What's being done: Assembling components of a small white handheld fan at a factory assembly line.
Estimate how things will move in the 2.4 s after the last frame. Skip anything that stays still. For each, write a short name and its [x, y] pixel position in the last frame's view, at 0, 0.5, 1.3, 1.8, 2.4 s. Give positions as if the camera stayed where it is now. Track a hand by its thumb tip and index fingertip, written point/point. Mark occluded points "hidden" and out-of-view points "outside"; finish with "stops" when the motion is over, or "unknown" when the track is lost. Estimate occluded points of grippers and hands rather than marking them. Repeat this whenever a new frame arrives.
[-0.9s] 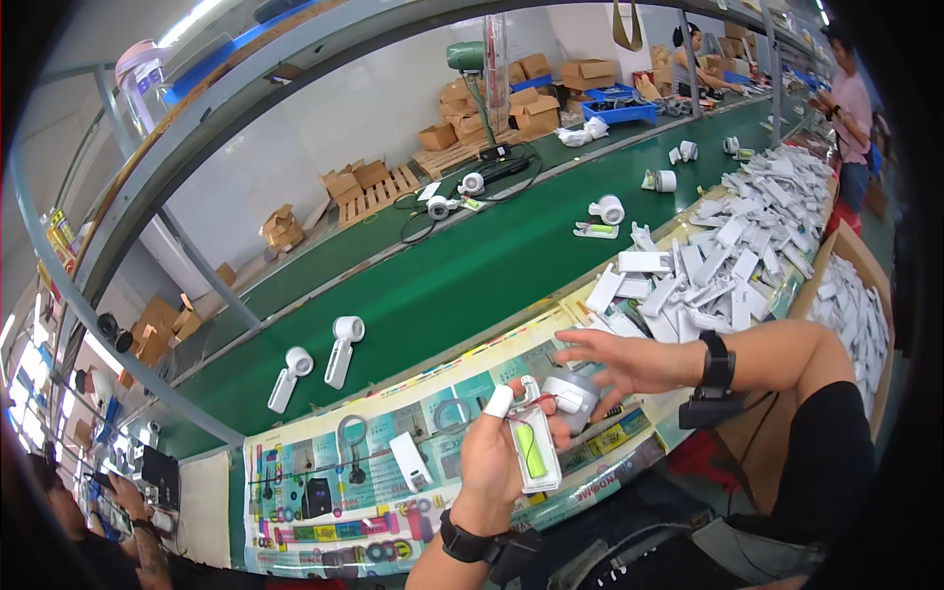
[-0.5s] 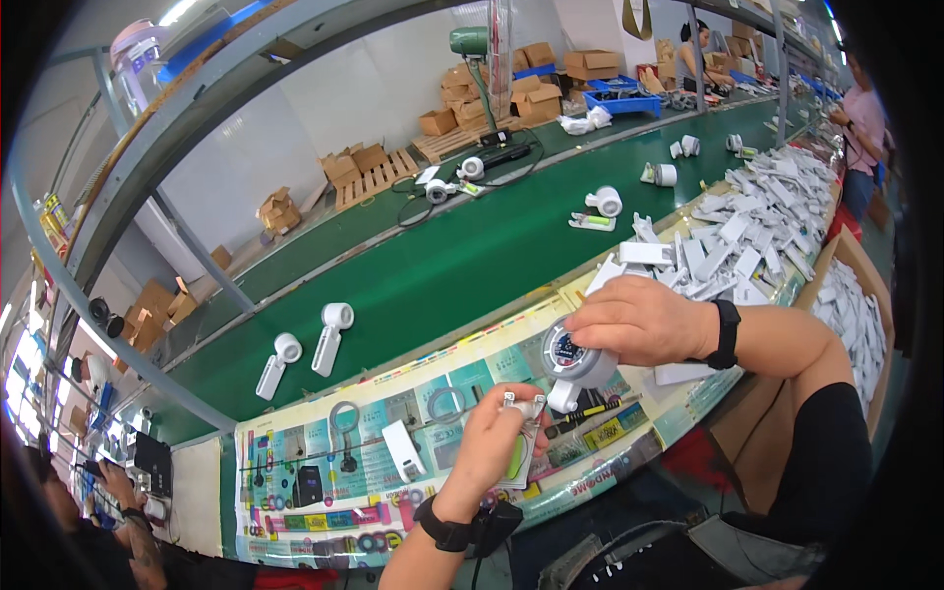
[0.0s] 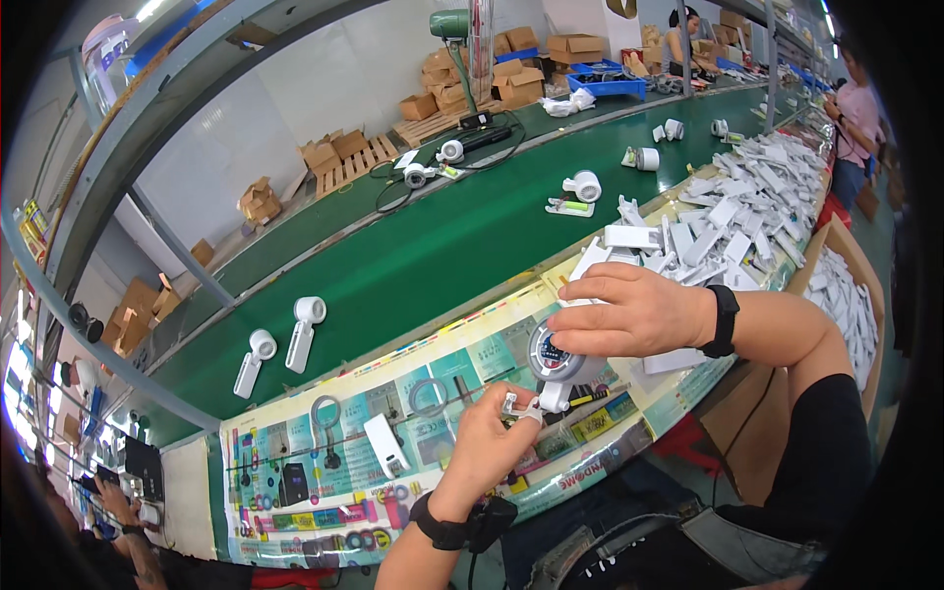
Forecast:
white handheld fan with green battery: [547, 391] [555, 404] [475, 359] [480, 360] [462, 367]
white plastic handle cover: hidden hidden hidden [596, 299] [575, 312]
left hand: [533, 416]/[530, 404] [555, 434]/[537, 407] [477, 352]/[487, 335] [470, 363]/[475, 338] [457, 373]/[450, 352]
right hand: [593, 337]/[566, 335] [589, 399]/[530, 357] [543, 356]/[542, 336] [557, 358]/[562, 352] [577, 338]/[581, 298]

